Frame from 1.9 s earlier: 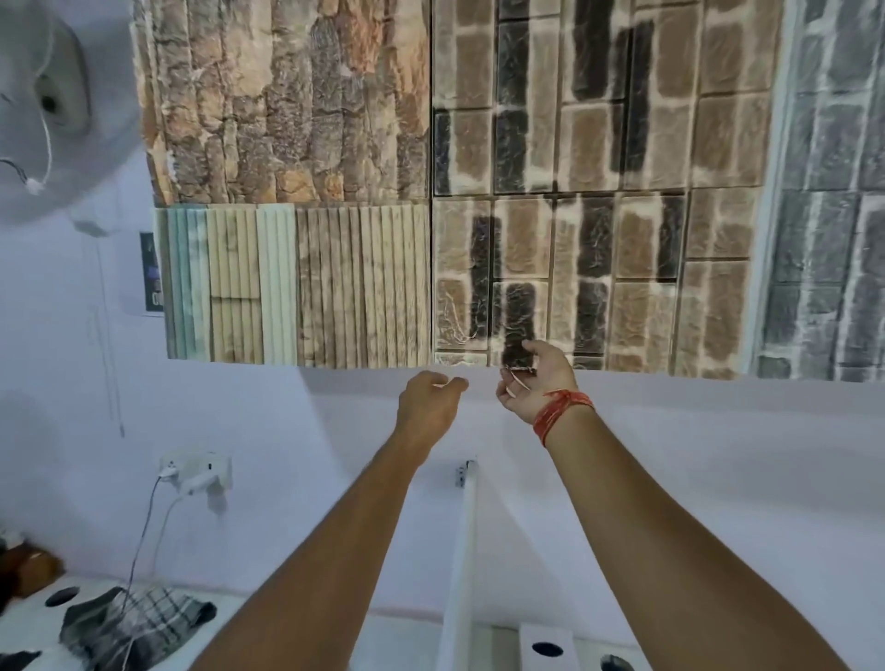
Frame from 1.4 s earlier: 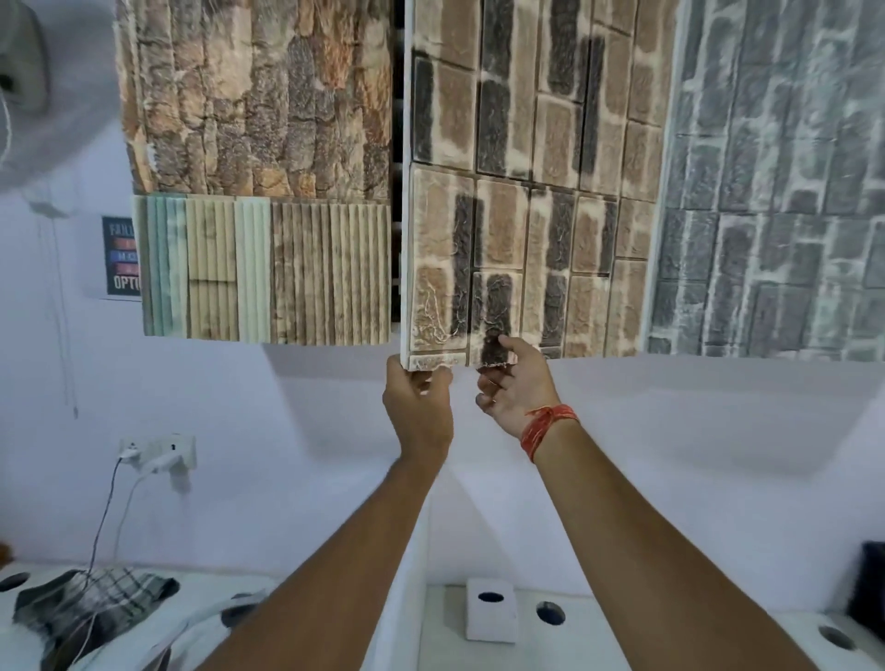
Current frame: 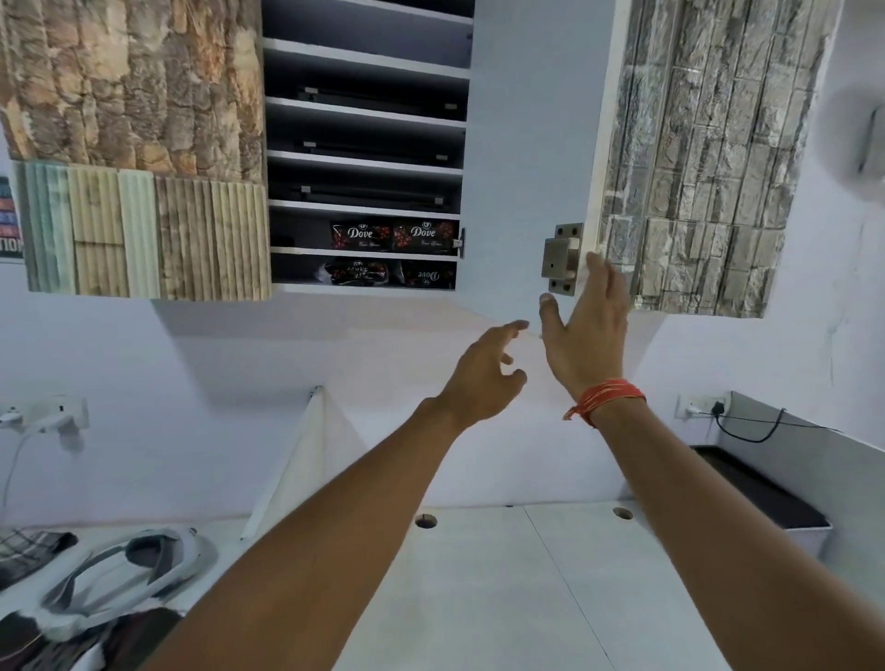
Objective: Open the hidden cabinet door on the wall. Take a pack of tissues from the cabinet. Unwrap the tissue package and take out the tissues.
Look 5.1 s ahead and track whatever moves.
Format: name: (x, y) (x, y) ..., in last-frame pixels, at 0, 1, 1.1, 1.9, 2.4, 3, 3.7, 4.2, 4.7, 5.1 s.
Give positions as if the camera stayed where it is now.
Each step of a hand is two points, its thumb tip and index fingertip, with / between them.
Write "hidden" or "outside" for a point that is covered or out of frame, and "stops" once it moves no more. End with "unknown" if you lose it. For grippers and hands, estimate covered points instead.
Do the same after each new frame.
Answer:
brick-patterned cabinet door: (539, 159) (498, 221) (498, 221) (498, 221) (498, 221) (498, 221) hidden hidden hidden hidden
black and clear Dove tissue wrapper: (357, 273) (357, 273) (357, 273) (351, 273) (347, 287) (354, 419) (366, 556) (355, 580) (341, 589) (347, 582)
left hand: (519, 371)/(522, 320) (310, 288)/(304, 271) (315, 288)/(308, 272) (310, 285)/(299, 266) (305, 300)/(292, 272) (338, 436)/(342, 424) (361, 546)/(365, 559) (346, 601)/(347, 593) (326, 596)/(338, 591) (333, 592)/(343, 584)
right hand: (550, 296)/(583, 260) (355, 267)/(373, 268) (354, 270)/(378, 270) (377, 277)/(375, 272) (365, 303)/(359, 276) (368, 422)/(369, 404) (375, 573)/(375, 557) (386, 553)/(387, 551) (364, 555)/(372, 562) (365, 561)/(378, 541)

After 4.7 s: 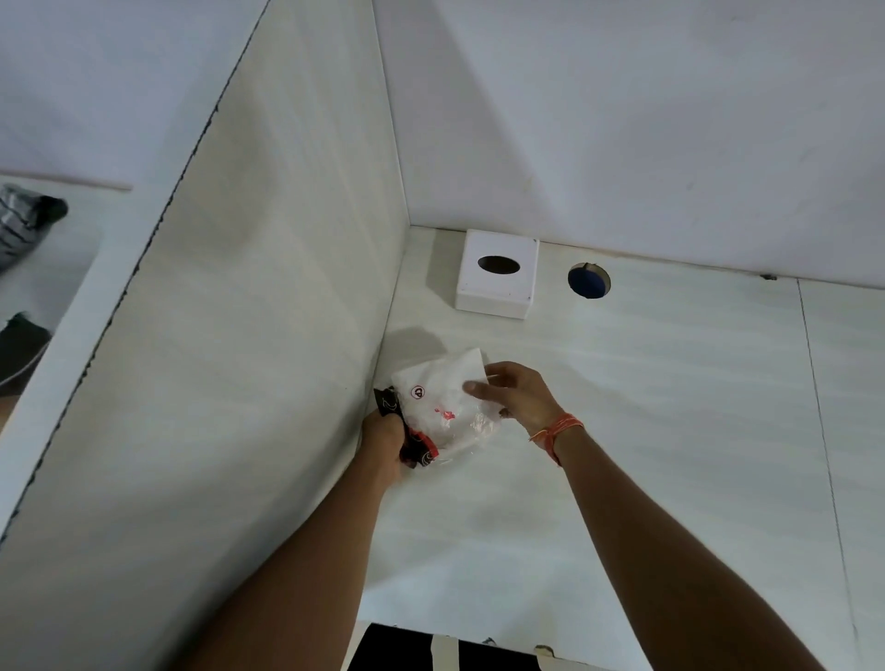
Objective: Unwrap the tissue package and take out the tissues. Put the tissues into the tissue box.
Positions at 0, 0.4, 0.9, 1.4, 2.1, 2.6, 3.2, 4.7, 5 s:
black and clear Dove tissue wrapper: (422, 416) (430, 418) (434, 420) (422, 414) (413, 383) stops
stack of white tissues: (447, 401) (460, 402) (466, 405) (479, 398) (464, 398) (469, 409) (469, 409) (479, 393) (458, 371)
white tissue box: (496, 274) (496, 274) (496, 274) (496, 274) (496, 274) (496, 274) (523, 333) (571, 364) (598, 371)
left hand: (399, 412)/(417, 411) (409, 414)/(426, 411) (409, 412)/(425, 409) (397, 416)/(409, 404) (396, 395)/(398, 393) (446, 318)/(414, 307) (503, 322)/(512, 308) (486, 408)/(416, 369) (469, 391)/(460, 378)
right hand: (464, 387)/(478, 375) (464, 402)/(494, 358) (473, 428)/(481, 374) (486, 401)/(489, 393) (466, 396)/(495, 395) (496, 314)/(507, 275) (543, 322)/(539, 340) (609, 365)/(582, 370) (640, 373)/(608, 379)

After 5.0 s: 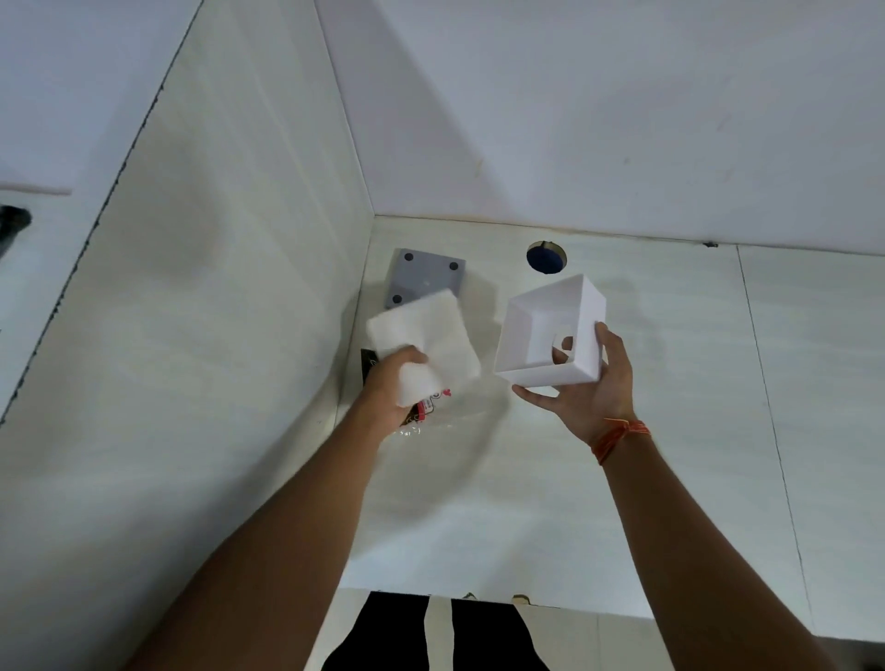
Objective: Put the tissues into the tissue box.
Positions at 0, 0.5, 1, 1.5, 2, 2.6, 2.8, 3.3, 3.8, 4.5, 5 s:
stack of white tissues: (425, 346) (435, 340) (456, 369) (464, 376) (465, 380) (459, 371) (463, 378) (462, 378) (454, 375) (463, 393) (463, 393)
white tissue box: (550, 332) (453, 400) (454, 411) (454, 384) stops
grey square lid with four black feet: (425, 275) (425, 275) (425, 275) (425, 275) (425, 275) (425, 275) (425, 275) (425, 275) (425, 275) (427, 281) (461, 355)
left hand: (433, 360)/(427, 350) (422, 352)/(429, 342) (459, 378)/(434, 347) (432, 370)/(425, 389) (445, 373)/(436, 376) (434, 367)/(435, 371) (441, 375)/(426, 385) (434, 381)/(423, 359) (434, 391)/(432, 359) (393, 300)/(391, 302) (421, 373)/(426, 367)
right hand: (585, 329)/(558, 338) (486, 371)/(464, 376) (487, 325)/(470, 342) (485, 365)/(495, 363) (483, 373)/(501, 362) (477, 355)/(508, 333) (477, 365)/(513, 338) (469, 373)/(494, 345) (461, 390)/(450, 360) (453, 304)/(460, 298) (495, 385)/(505, 353)

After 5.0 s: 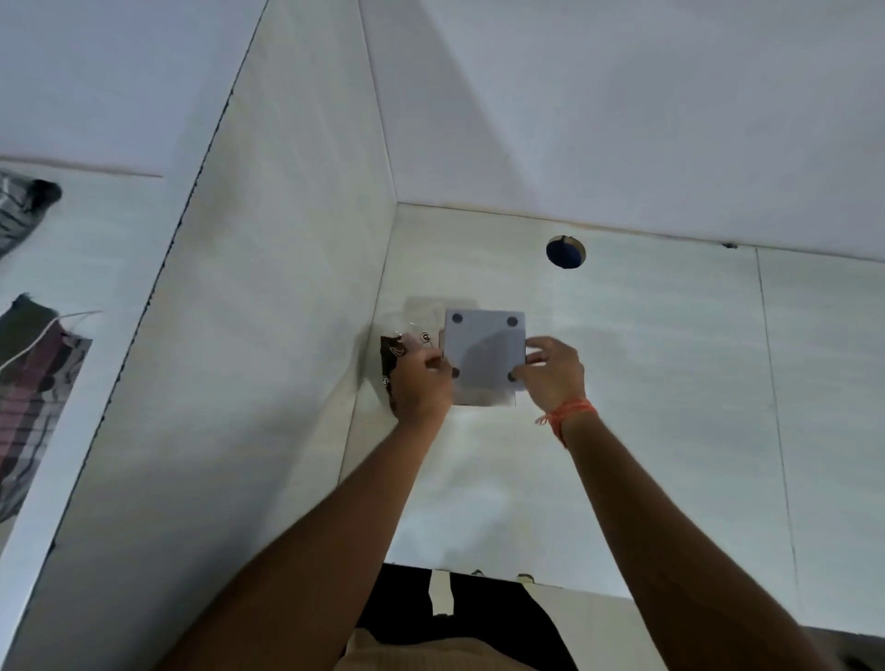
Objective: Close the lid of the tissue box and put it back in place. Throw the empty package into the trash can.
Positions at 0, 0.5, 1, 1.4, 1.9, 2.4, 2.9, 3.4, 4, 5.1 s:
black and clear Dove tissue wrapper: (400, 350) (400, 350) (400, 350) (400, 350) (400, 350) (400, 350) (400, 350) (400, 350) (400, 350) (508, 388)
white tissue box: (484, 396) (484, 396) (484, 396) (484, 396) (484, 396) (484, 396) (460, 347) (484, 323) (495, 230) (487, 246)
grey square lid with four black feet: (484, 349) (473, 367) (471, 373) (469, 376) (469, 380) (469, 377) (465, 376) hidden hidden hidden
left hand: (442, 363)/(446, 357) (433, 379)/(436, 377) (434, 393)/(438, 397) (434, 394)/(439, 399) (432, 382)/(435, 389) (433, 381)/(430, 383) (420, 330)/(445, 363) (454, 310)/(443, 303) (454, 224)/(444, 225) (431, 383)/(425, 373)
right hand: (512, 377)/(523, 347) (503, 395)/(510, 367) (504, 387)/(510, 370) (499, 391)/(506, 373) (501, 380)/(510, 383) (498, 377)/(512, 376) (504, 389)/(499, 360) (510, 311)/(499, 321) (488, 248)/(516, 250) (557, 377)/(555, 364)

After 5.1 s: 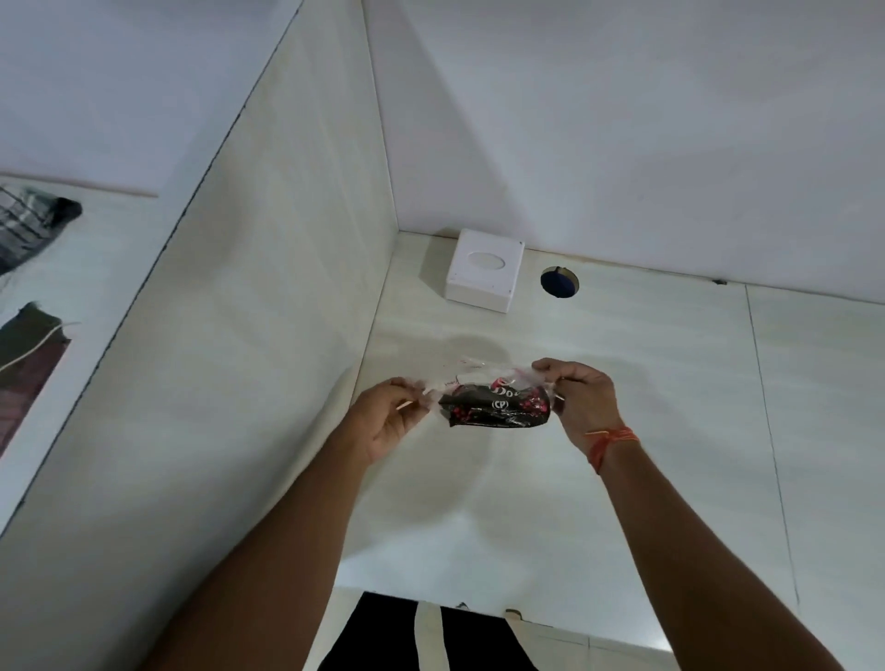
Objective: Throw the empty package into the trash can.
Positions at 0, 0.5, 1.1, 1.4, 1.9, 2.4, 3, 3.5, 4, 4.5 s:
black and clear Dove tissue wrapper: (494, 398) (505, 653) outside outside outside outside outside outside outside outside
left hand: (422, 399)/(415, 389) (473, 540)/(489, 528) (386, 562)/(454, 578) outside/(451, 634) (430, 659)/(442, 624) (420, 651)/outside outside outside outside outside/(675, 658)
right hand: (547, 398)/(544, 383) (542, 484)/(541, 470) (607, 640)/(604, 626) (608, 637)/(593, 630) outside outside outside outside outside outside

